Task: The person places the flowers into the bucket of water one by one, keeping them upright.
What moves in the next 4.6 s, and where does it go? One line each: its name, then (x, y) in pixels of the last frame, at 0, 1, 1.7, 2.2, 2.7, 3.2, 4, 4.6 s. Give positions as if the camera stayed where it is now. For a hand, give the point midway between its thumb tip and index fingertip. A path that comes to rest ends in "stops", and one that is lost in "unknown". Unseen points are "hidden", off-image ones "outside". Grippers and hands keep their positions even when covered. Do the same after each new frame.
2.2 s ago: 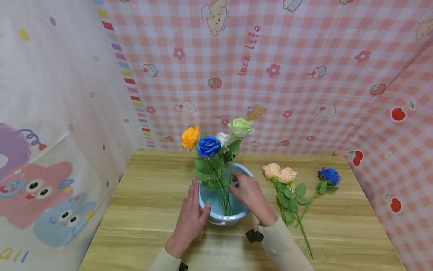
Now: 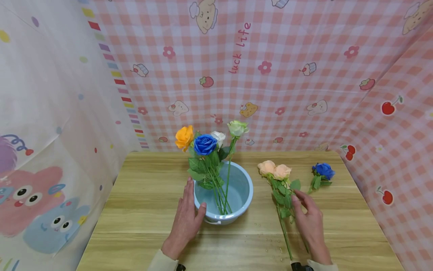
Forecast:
peach rose: (277, 203) (277, 203) (275, 204) (272, 203) (270, 200) (270, 193) (274, 183) (276, 173)
right hand: (290, 191) (285, 213) (275, 214) (270, 211) (268, 208) (268, 205) (269, 198) (270, 193)

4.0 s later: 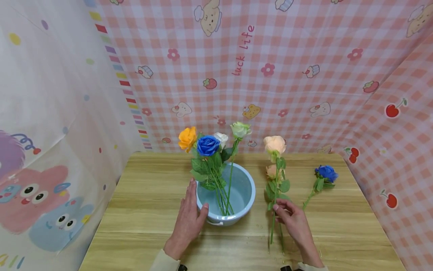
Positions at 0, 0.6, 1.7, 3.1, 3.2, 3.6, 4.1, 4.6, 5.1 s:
peach rose: (277, 183) (279, 173) (280, 157) (259, 135) (256, 136) (249, 146) (248, 155) (235, 156) (231, 157)
right hand: (271, 200) (272, 195) (270, 183) (248, 169) (246, 169) (239, 174) (234, 180) (230, 181) (226, 180)

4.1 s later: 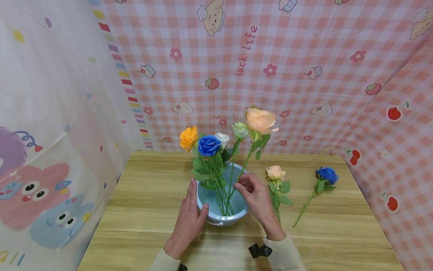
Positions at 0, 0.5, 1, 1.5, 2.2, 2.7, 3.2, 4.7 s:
peach rose: (249, 155) (236, 157) (232, 157) (227, 158) (227, 162) stops
right hand: (235, 181) (231, 182) (226, 180) (223, 182) (223, 180) (232, 177) (253, 180) (279, 199)

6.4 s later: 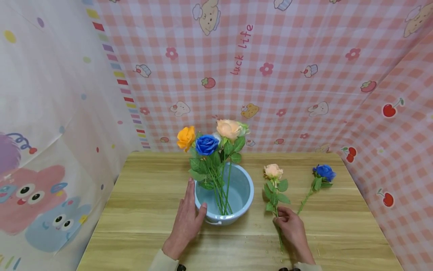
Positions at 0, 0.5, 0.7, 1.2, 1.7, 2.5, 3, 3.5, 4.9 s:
peach rose: (275, 199) (274, 199) (274, 199) (275, 195) (276, 190) (278, 183) (279, 179) (278, 170) (268, 149)
right hand: (273, 210) (272, 211) (271, 211) (272, 208) (273, 206) (274, 200) (274, 197) (271, 192) (260, 176)

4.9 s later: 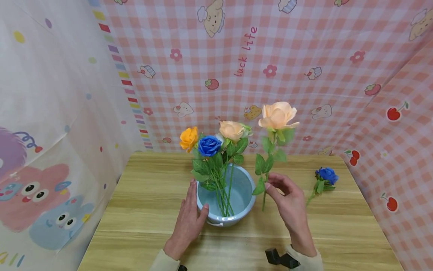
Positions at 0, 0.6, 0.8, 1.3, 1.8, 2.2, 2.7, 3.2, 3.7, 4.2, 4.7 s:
peach rose: (271, 151) (261, 147) (255, 148) (243, 156) (236, 165) (232, 167) (228, 169) (230, 177) stops
right hand: (263, 178) (253, 174) (248, 174) (238, 179) (234, 186) (231, 185) (229, 186) (229, 185) (238, 184) (253, 188) (275, 188)

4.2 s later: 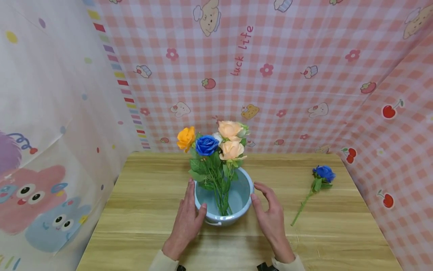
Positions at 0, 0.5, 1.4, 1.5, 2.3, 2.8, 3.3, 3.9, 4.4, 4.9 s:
right hand: (251, 187) (273, 187) (298, 189) (300, 189) (304, 190) (302, 195) (301, 197) stops

